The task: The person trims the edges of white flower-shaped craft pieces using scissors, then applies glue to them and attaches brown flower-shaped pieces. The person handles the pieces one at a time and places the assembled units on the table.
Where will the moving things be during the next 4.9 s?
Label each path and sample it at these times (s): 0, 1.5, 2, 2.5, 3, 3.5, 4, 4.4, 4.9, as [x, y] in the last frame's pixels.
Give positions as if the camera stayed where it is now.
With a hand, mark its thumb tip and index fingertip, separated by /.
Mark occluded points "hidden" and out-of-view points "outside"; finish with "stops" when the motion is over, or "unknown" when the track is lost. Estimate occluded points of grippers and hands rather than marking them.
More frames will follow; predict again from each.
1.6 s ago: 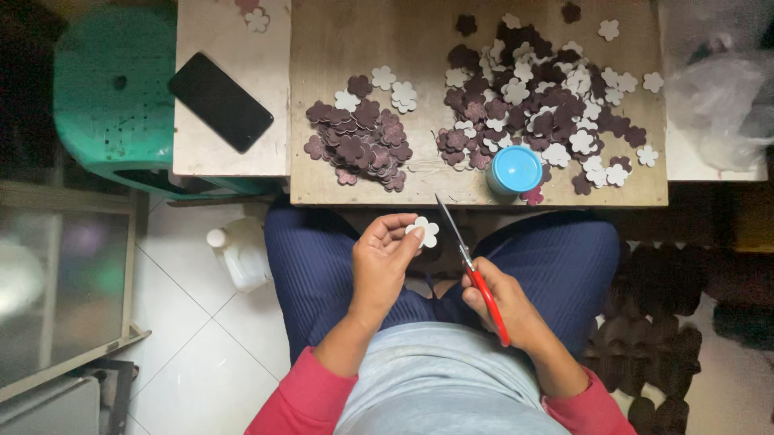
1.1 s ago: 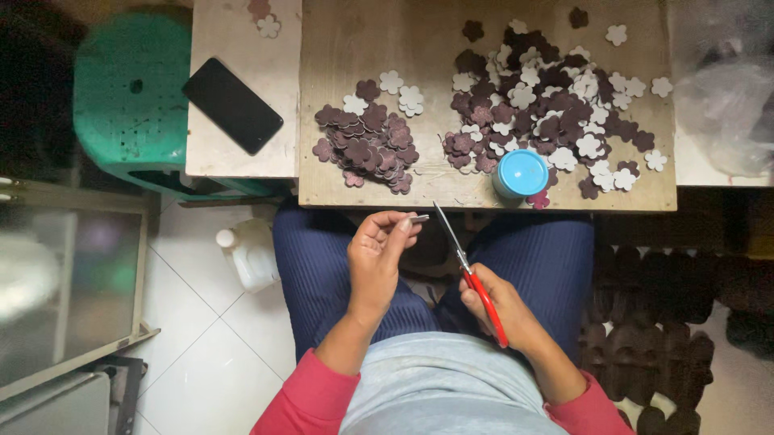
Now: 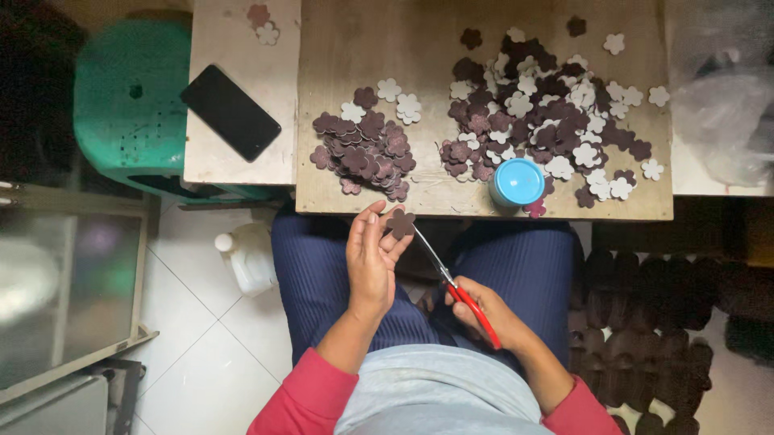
red-handled scissors: [453, 285] [429, 297] [448, 289] [473, 294] [484, 251] [500, 247] [513, 248] [510, 247] [504, 246]
round blue lid: [520, 181] [520, 181] [520, 181] [511, 188] [470, 202] [475, 197] [488, 201] stops
small clear glue jar: [513, 193] [513, 193] [513, 193] [501, 195] [476, 212] [471, 204] [479, 207] stops
heap of brown and white flower cutouts: [544, 116] [544, 116] [544, 116] [544, 116] [544, 116] [544, 116] [528, 124] [513, 121] [525, 124]
left hand: [371, 218]/[382, 205] [446, 189]/[446, 150] [438, 139]/[448, 123] [482, 206]/[491, 163] [444, 193]/[442, 172] [454, 185]/[462, 169] [514, 180]/[547, 105] [502, 141]/[508, 109] [504, 123]/[499, 84]
right hand: [453, 306]/[451, 303] [424, 315]/[425, 310] [445, 306]/[431, 298] [481, 312]/[445, 294] [488, 254]/[461, 257] [500, 251]/[475, 249] [518, 254]/[486, 249] [512, 251]/[483, 248] [505, 250]/[478, 247]

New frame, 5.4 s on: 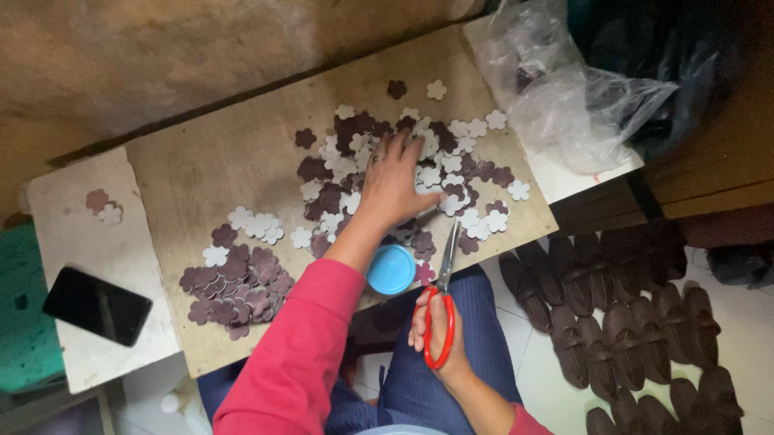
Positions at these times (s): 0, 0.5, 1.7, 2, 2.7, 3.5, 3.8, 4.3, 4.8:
left hand: [434, 193]/[418, 134] [440, 166]/[430, 125] [372, 140]/[381, 132] [408, 164]/[389, 132] [389, 145]/[381, 134] [363, 171]/[358, 157] [357, 197]/[364, 162] [350, 162]/[345, 140] [390, 168]/[380, 148]

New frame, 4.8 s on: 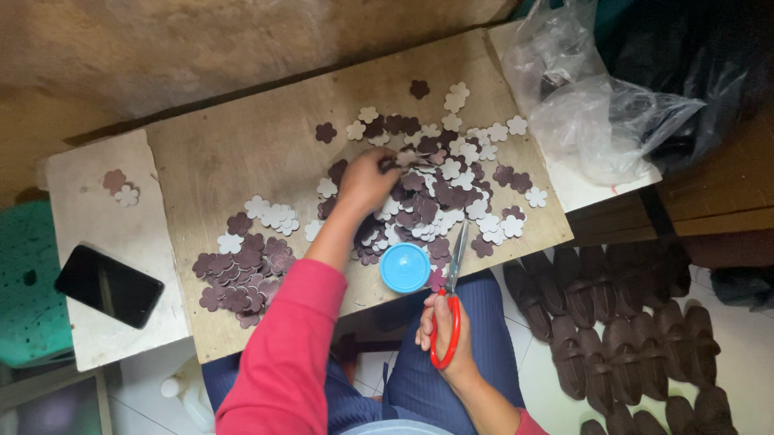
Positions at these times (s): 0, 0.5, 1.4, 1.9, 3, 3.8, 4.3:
red-handled scissors: [450, 292] [452, 291] [455, 290] [448, 292] [468, 285] [505, 308] [541, 181]
left hand: [403, 167]/[394, 148] [379, 192]/[380, 162] [396, 183]/[384, 161] [387, 135]/[387, 112] [385, 267]/[373, 238] [386, 264]/[380, 245] [396, 266]/[390, 253]
right hand: [444, 298]/[426, 303] [446, 296]/[429, 302] [449, 294]/[433, 301] [443, 295]/[427, 301] [457, 295]/[464, 306] [494, 327]/[532, 322] [529, 190]/[556, 181]

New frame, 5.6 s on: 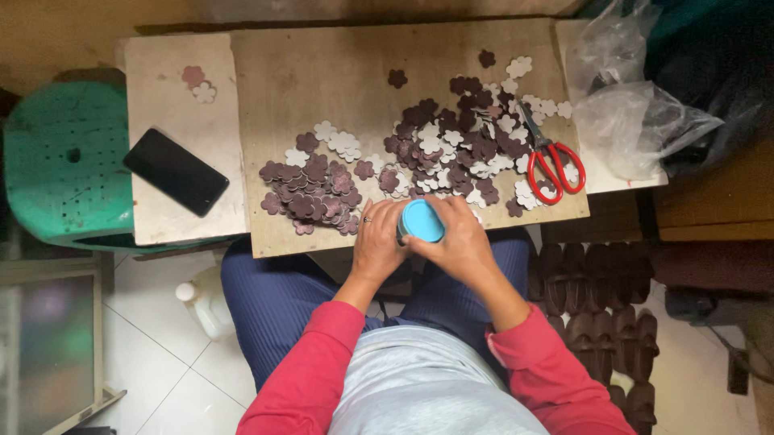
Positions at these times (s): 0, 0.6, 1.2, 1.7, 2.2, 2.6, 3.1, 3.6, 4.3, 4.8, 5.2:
round blue lid: [423, 221] [526, 180] [529, 173] stops
small clear glue jar: [415, 230] [433, 217] [442, 211] stops
brown and white flower cutout: hidden hidden hidden hidden hidden hidden [428, 229] [381, 253] [391, 247] [411, 251] [412, 253]
left hand: [413, 239]/[406, 200] [443, 245]/[417, 196] [446, 247]/[421, 189] [336, 137]/[331, 126] [345, 151]/[336, 135] [385, 168]/[377, 139] [424, 234]/[425, 220] [378, 252]/[382, 238] [385, 248]/[387, 230] [400, 255]/[403, 227] [400, 255]/[403, 227]
right hand: [410, 243]/[429, 199] [530, 172]/[529, 173] [507, 176]/[504, 188] [435, 233]/[443, 215] [482, 158]/[501, 136] [503, 149]/[513, 131] [452, 232]/[458, 211] [424, 240]/[440, 213] [430, 247]/[455, 232] [429, 270]/[418, 251] [430, 272]/[419, 255]

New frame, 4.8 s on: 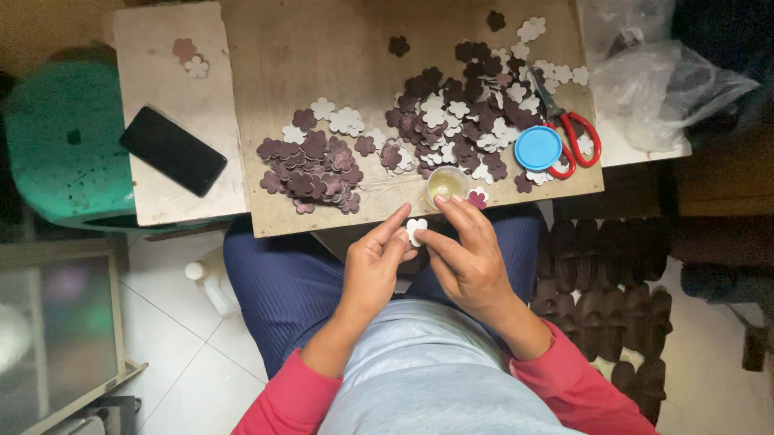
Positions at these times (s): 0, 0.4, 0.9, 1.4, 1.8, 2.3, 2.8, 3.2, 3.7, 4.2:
brown and white flower cutout: [416, 231] [417, 233] [427, 240] [430, 239] [434, 243] [459, 230] [448, 231] [438, 225] [427, 247] [425, 253]
brown and white flower cutout: hidden hidden hidden hidden hidden hidden hidden [348, 138] [417, 249] [417, 253]
left hand: [404, 235]/[408, 206] [404, 235]/[407, 206] [414, 236]/[420, 212] [416, 236]/[421, 210] [425, 239]/[433, 212] [347, 119]/[339, 107] [355, 123]/[345, 114] [344, 128]/[347, 122] [403, 237]/[423, 229] [401, 235]/[428, 234]
right hand: [434, 251]/[422, 231] [434, 253]/[423, 235] [445, 244]/[460, 210] [462, 245]/[448, 226] [451, 246]/[468, 205] [475, 236]/[504, 193] [463, 239]/[488, 192] [454, 228]/[475, 173] [445, 245]/[448, 183] [445, 252]/[445, 188]

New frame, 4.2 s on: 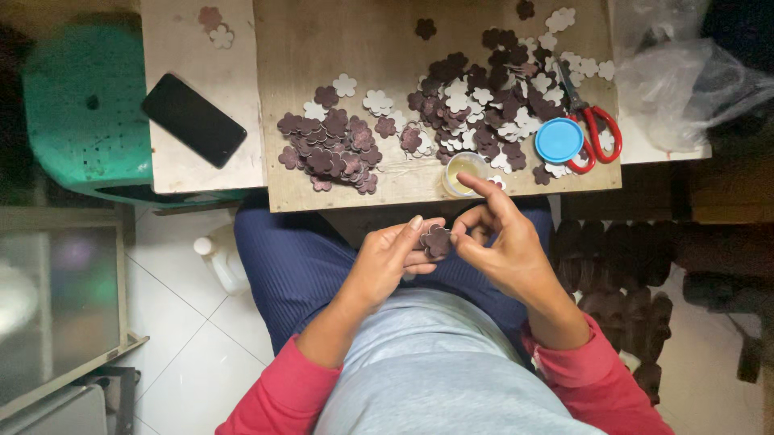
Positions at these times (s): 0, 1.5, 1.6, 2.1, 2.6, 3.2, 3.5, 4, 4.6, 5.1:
brown and white flower cutout: [438, 240] [434, 233] [434, 234] [432, 236] [433, 242] [433, 241] [402, 197] hidden hidden hidden
brown and white flower cutout: [429, 240] [433, 231] [433, 231] [431, 234] [431, 243] [432, 242] [401, 199] hidden hidden hidden
left hand: [414, 221]/[440, 223] [428, 246]/[424, 211] [425, 244]/[422, 210] [424, 244]/[422, 213] [431, 244]/[428, 213] [433, 241]/[432, 217] [402, 196]/[396, 179] [359, 125]/[349, 103] [421, 149]/[420, 134] [430, 186]/[430, 163]
right hand: [458, 240]/[462, 176] [448, 235]/[460, 184] [449, 236]/[458, 186] [448, 236]/[453, 187] [437, 257]/[444, 198] [432, 257]/[447, 191] [435, 242]/[469, 174] [485, 192]/[521, 144] [480, 154]/[493, 97] [489, 138]/[521, 89]

